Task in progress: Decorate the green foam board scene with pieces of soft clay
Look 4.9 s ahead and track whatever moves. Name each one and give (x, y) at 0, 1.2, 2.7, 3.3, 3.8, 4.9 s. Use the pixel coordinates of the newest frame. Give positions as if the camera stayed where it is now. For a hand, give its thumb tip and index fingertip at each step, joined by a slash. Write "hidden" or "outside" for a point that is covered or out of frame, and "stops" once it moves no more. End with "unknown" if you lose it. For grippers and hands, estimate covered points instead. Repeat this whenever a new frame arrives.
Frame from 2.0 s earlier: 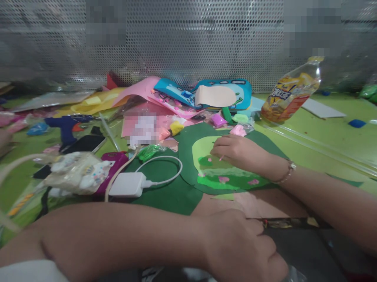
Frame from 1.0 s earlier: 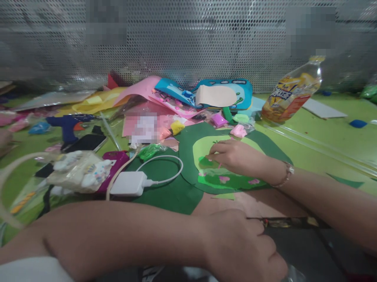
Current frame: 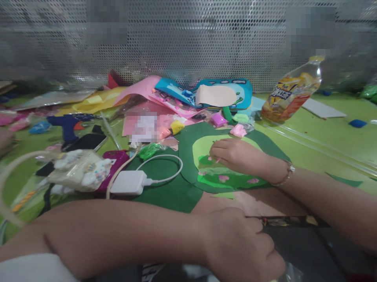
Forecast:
bag of pale yellow clay: (289, 273) (288, 273) (256, 196) (238, 194) (238, 195) (256, 223)
left hand: (269, 265)/(258, 259) outside/(259, 259) (268, 195)/(266, 201) (242, 168)/(248, 186) (240, 171)/(247, 190) (270, 193)/(268, 220)
right hand: (214, 158)/(213, 160) (221, 156)/(212, 160) (239, 135)/(229, 143) (239, 171)/(237, 170) (243, 177)/(238, 177) (254, 202)/(250, 196)

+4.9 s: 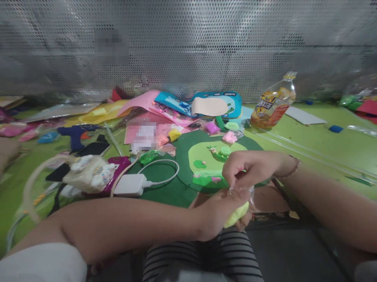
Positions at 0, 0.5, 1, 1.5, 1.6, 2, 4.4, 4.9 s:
bag of pale yellow clay: (237, 211) (243, 219) (232, 203) (238, 190) (238, 180) (181, 130) stops
bag of green clay: (149, 157) (149, 157) (149, 157) (149, 157) (149, 157) (149, 157) (262, 239) (242, 193)
left hand: (248, 186)/(252, 213) (267, 210)/(248, 232) (255, 197)/(247, 214) (254, 200)/(255, 206) (255, 200)/(259, 201) (275, 238)/(274, 236) (280, 262)/(271, 244) (250, 190)/(246, 189)
right hand: (238, 196)/(237, 192) (242, 210)/(248, 208) (246, 196)/(258, 183) (250, 184)/(258, 174) (247, 165)/(254, 163) (205, 140)/(207, 144) unknown

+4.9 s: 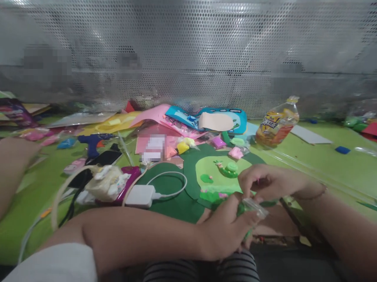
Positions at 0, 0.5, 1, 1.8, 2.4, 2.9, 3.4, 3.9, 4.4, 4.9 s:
bag of green clay: (250, 211) (237, 201) (236, 199) (239, 202) (236, 199) (239, 202) (243, 204) (258, 229) (261, 238) (272, 262)
small piece of green clay: hidden hidden hidden hidden hidden hidden (263, 155) (252, 151) (250, 147) hidden
left hand: (259, 209)/(254, 208) (248, 191)/(243, 198) (253, 195)/(241, 199) (248, 191)/(244, 199) (245, 186)/(242, 193) (245, 190)/(242, 199) (249, 193)/(247, 201) (275, 233)/(271, 222) (283, 253)/(276, 234) outside/(265, 246)
right hand: (254, 204)/(247, 200) (246, 192)/(241, 189) (246, 200)/(239, 196) (246, 197)/(243, 197) (244, 190)/(237, 190) (245, 198)/(239, 197) (251, 164)/(252, 166) (242, 155)/(236, 152) (240, 151)/(238, 157) (246, 158)/(239, 157)

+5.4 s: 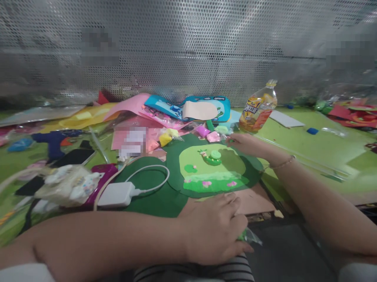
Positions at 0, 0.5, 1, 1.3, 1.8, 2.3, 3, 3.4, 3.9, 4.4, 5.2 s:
bag of green clay: (247, 237) (247, 235) (247, 236) (248, 235) (247, 235) (245, 232) (245, 232) (245, 233) (244, 232) (244, 232) (179, 138)
left hand: (254, 257)/(239, 220) (253, 254)/(240, 219) (253, 254)/(239, 219) (253, 254)/(239, 219) (252, 253)/(239, 218) (250, 250)/(236, 216) (250, 250)/(237, 215) (250, 250)/(237, 215) (250, 250)/(236, 214) (250, 249)/(237, 214) (182, 146)/(175, 136)
right hand: (232, 144)/(227, 146) (225, 136)/(232, 142) (220, 136)/(220, 136) (221, 137)/(219, 135) (223, 135)/(222, 136) (223, 138)/(222, 139) (222, 138)/(226, 138) (223, 137)/(224, 135) (226, 137)/(221, 134) (226, 134)/(231, 137) (230, 129)/(228, 129)

